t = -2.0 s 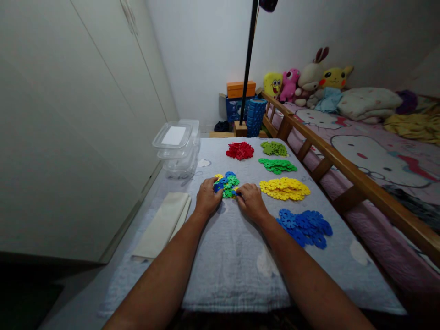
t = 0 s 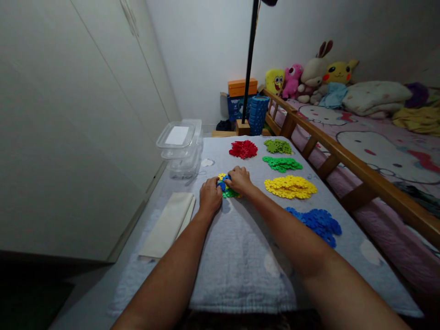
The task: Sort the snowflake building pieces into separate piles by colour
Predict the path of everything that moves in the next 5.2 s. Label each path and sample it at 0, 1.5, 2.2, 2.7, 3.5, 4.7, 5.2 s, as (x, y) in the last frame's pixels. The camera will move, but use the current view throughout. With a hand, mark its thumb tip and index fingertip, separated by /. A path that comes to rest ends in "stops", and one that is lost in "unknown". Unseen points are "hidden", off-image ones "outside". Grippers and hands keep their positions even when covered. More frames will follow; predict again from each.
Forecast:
blue snowflake piece: (226, 179) (300, 213) hidden hidden hidden hidden hidden
green snowflake piece: hidden (236, 181) (235, 179) (256, 168) hidden hidden hidden
green snowflake piece: hidden hidden hidden (238, 179) (238, 179) (243, 176) (279, 163)
left hand: (218, 187)/(221, 180) (227, 191)/(224, 180) (225, 189)/(223, 180) (225, 189)/(223, 180) (225, 189)/(224, 181) (231, 194)/(225, 180) (230, 194)/(225, 180)
right hand: (225, 180)/(228, 177) (303, 213)/(301, 213) (236, 184)/(231, 178) (259, 168)/(256, 167) unknown

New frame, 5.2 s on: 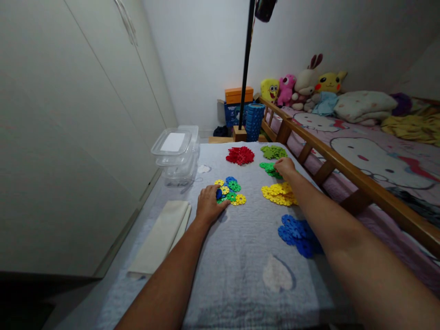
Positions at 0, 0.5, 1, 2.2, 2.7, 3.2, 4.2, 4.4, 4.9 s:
yellow snowflake piece: (241, 199) (241, 199) (241, 199) (277, 186) (295, 191) hidden hidden hidden hidden
green snowflake piece: (234, 186) (234, 186) (234, 186) (234, 186) (234, 186) (234, 186) (236, 187) (254, 175) (286, 167)
left hand: (227, 201)/(222, 187) (227, 201)/(221, 188) (227, 200)/(222, 188) (223, 195)/(220, 187) (223, 196)/(221, 188) (219, 191)/(217, 187) stops

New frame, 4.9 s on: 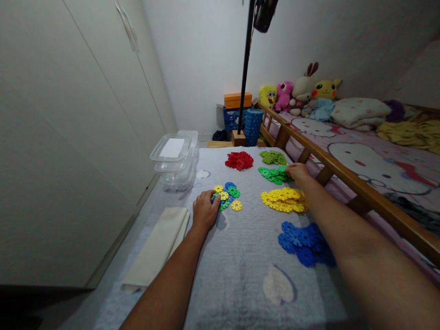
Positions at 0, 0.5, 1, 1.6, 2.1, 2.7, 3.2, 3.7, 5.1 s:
green snowflake piece: (234, 192) (234, 192) (233, 191) (244, 183) (274, 175) hidden hidden hidden hidden
blue snowflake piece: hidden hidden hidden (230, 186) (230, 186) (230, 186) (231, 192) (240, 198) hidden
left hand: (218, 196)/(216, 193) (218, 196)/(216, 193) (227, 205)/(217, 190) (227, 208)/(218, 190) (227, 208)/(220, 190) (231, 212)/(218, 189) (233, 213)/(226, 193) stops
right hand: (285, 171)/(287, 169) (288, 169)/(286, 169) (240, 190)/(233, 183) (248, 182)/(247, 181) (274, 173)/(273, 171) (235, 183)/(229, 180) (230, 198)/(227, 189) (241, 195)/(239, 193) (237, 213)/(235, 205)

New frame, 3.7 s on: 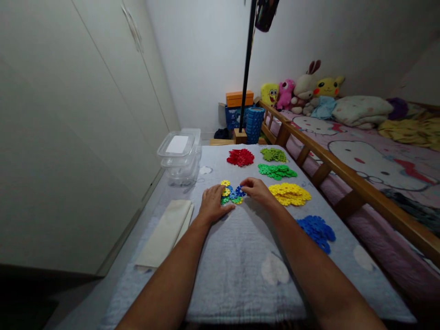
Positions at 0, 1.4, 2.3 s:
blue snowflake piece: hidden (235, 196) (254, 197)
right hand: (241, 189)/(240, 187) (238, 206)/(236, 199) (256, 197)/(255, 193)

